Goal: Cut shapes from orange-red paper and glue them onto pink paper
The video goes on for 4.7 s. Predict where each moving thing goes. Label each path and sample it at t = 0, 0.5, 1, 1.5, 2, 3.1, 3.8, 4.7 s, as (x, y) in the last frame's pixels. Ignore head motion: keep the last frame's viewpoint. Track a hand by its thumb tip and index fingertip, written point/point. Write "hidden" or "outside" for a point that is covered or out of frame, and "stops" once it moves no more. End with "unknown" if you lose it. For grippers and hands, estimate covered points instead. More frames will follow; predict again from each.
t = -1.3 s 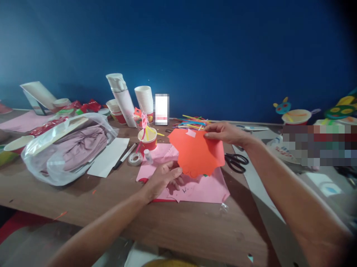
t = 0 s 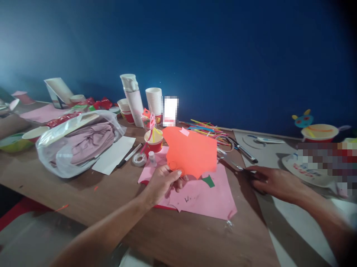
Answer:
large orange-red paper sheet: (191, 152) (180, 129) (185, 137) (200, 149) (203, 152) (207, 155) (212, 160) (211, 169)
black-handled scissors: (243, 171) (238, 178) (233, 187) (225, 199) (223, 199) (223, 200) (227, 204) (221, 205)
left hand: (183, 170)/(184, 176) (174, 157)/(176, 161) (183, 161)/(185, 169) (196, 174)/(198, 180) (198, 179)/(200, 186) (197, 183)/(196, 194) (198, 183)/(196, 200) (205, 197)/(199, 210)

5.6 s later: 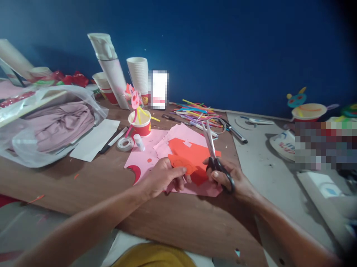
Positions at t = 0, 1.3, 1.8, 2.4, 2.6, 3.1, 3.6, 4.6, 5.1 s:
black-handled scissors: (215, 161) (201, 181) stops
left hand: (190, 168)/(191, 180) (190, 162)/(190, 171) (189, 163)/(189, 175) (188, 164)/(190, 171) (188, 164)/(190, 171) (189, 164)/(191, 173) (189, 166)/(190, 175) (188, 168)/(190, 176) (187, 169)/(188, 180)
right hand: (210, 174)/(205, 165) (201, 198)/(198, 196) (202, 199)/(195, 193) (202, 197)/(197, 195) (202, 197)/(198, 195) (201, 197)/(198, 195) (202, 197)/(195, 192) (202, 198)/(199, 196) (203, 199)/(199, 197)

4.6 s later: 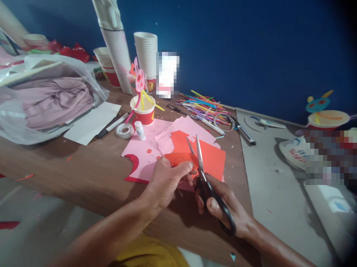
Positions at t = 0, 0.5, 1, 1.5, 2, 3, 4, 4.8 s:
left hand: (192, 164)/(193, 173) (191, 165)/(191, 178) (191, 164)/(189, 175) (195, 162)/(191, 172) (193, 163)/(190, 172) (189, 166)/(186, 171) (188, 167)/(184, 176) (186, 168)/(185, 175)

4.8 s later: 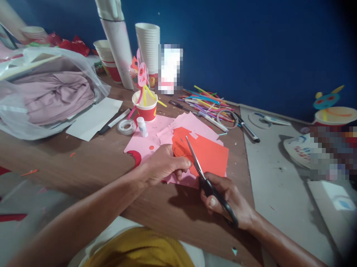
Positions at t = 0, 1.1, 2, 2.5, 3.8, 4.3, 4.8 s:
small orange-red paper piece with drawn circles: (182, 150) (183, 150) (185, 150) (188, 149) stops
left hand: (190, 165)/(188, 171) (190, 163)/(187, 172) (191, 162)/(185, 170) (194, 159)/(191, 163) (192, 161)/(189, 165) (190, 164)/(188, 170) (189, 166)/(186, 169)

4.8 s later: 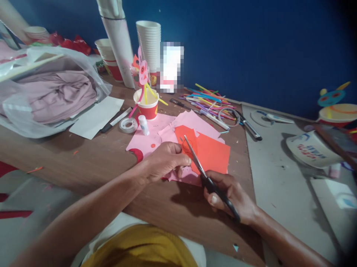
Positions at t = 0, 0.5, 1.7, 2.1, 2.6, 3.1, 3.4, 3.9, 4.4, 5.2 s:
black-handled scissors: (205, 177) (206, 177) (210, 171) (207, 175) (206, 175) (206, 176) (207, 176) (208, 178) (209, 177) (206, 174)
small orange-red paper piece with drawn circles: (190, 145) (190, 146) (201, 139) (199, 141) (198, 143) (199, 145) (200, 146) (200, 149) (201, 148) (205, 155)
left hand: (190, 163)/(188, 166) (190, 164)/(186, 166) (199, 153)/(191, 162) (194, 155)/(188, 161) (190, 157)/(187, 162) (188, 158)/(185, 162) (190, 160)/(186, 162) (191, 162)/(184, 165) (193, 160)/(184, 164) (193, 155)/(188, 159)
right hand: (204, 198)/(207, 195) (204, 199)/(206, 195) (210, 189)/(206, 185) (208, 193)/(207, 191) (208, 194)/(207, 193) (205, 195)/(207, 194) (209, 197)/(205, 193) (210, 199)/(210, 195) (209, 196)/(209, 193) (206, 194)/(206, 192)

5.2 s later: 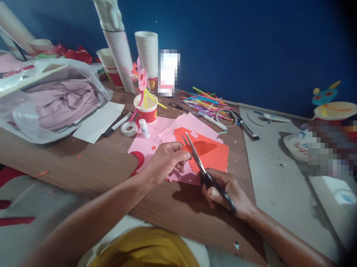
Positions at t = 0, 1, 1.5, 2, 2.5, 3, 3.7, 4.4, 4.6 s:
left hand: (191, 155)/(186, 160) (188, 158)/(184, 161) (188, 160)/(184, 162) (189, 161)/(183, 163) (189, 162)/(183, 164) (189, 162)/(182, 165) (196, 155)/(189, 161) (192, 155)/(187, 160) (191, 156)/(187, 160)

